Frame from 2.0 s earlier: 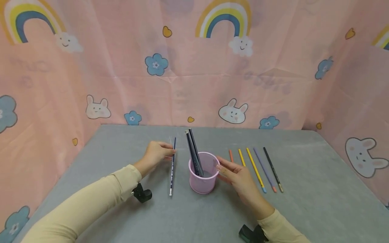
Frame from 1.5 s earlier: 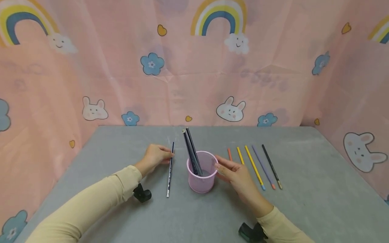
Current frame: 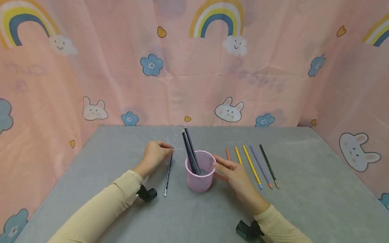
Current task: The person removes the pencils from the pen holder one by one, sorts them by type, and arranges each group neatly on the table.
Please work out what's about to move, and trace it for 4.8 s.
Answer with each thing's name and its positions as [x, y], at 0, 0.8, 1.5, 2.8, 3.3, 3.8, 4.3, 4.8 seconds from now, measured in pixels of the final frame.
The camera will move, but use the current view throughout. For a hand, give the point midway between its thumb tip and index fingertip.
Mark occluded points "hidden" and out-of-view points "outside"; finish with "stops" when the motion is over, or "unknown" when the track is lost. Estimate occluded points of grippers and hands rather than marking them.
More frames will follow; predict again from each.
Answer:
dark striped pencil: hidden hidden hidden [182, 150] [183, 146] [180, 141] [177, 136] [175, 138]
left hand: [179, 150] [184, 142] [188, 146] [187, 143] [187, 137] [184, 131] [180, 126] [177, 126]

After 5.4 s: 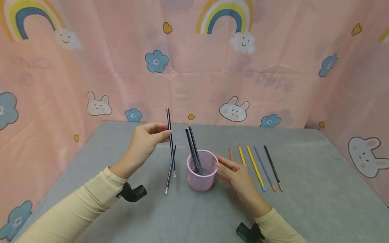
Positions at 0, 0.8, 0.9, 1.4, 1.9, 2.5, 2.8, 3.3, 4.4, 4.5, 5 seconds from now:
dark striped pencil: [171, 142] [159, 157] [159, 159] [158, 160] [156, 163] [157, 167] [156, 167] [156, 168] [153, 176] stops
left hand: [177, 130] [170, 141] [170, 143] [169, 145] [168, 148] [169, 153] [169, 153] [168, 155] [182, 143] [183, 144] [187, 147]

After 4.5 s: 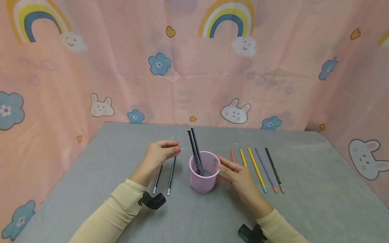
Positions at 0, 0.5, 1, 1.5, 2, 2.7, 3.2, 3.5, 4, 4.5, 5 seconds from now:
dark striped pencil: [194, 154] [194, 154] [194, 154] [194, 154] [195, 153] [193, 149] [188, 143] [186, 139] [181, 138] [167, 138] [159, 141]
left hand: [185, 145] [189, 148] [193, 147] [198, 143] [200, 143] [196, 138] [190, 133] [188, 130] [183, 128] [168, 127] [161, 127]

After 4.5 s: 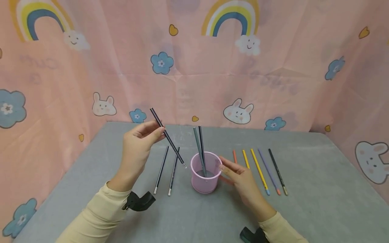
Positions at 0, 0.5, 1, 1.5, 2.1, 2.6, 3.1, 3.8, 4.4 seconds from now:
dark striped pencil: [168, 138] [161, 141] [162, 147] [155, 157] [154, 160] [152, 161] [151, 165] [152, 167] [150, 168]
left hand: [169, 127] [163, 127] [166, 132] [164, 141] [165, 143] [163, 145] [163, 150] [163, 153] [163, 153]

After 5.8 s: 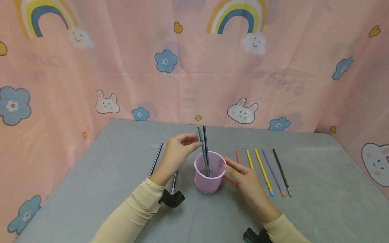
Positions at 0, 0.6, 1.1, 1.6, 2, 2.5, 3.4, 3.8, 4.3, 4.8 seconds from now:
teal green pencil: [203, 151] [204, 151] [203, 151] [199, 147] [193, 142] [182, 138] [161, 144] [152, 149] [146, 157] [144, 162]
left hand: [205, 140] [208, 138] [207, 137] [202, 132] [196, 127] [184, 121] [170, 124] [163, 128] [161, 138] [158, 144]

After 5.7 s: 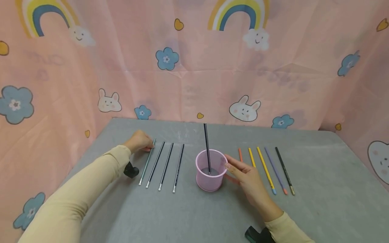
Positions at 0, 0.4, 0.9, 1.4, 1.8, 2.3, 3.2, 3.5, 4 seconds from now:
left hand: [159, 146] [158, 147] [157, 147] [157, 143] [168, 135] [185, 135] [210, 137] [213, 136] [215, 138]

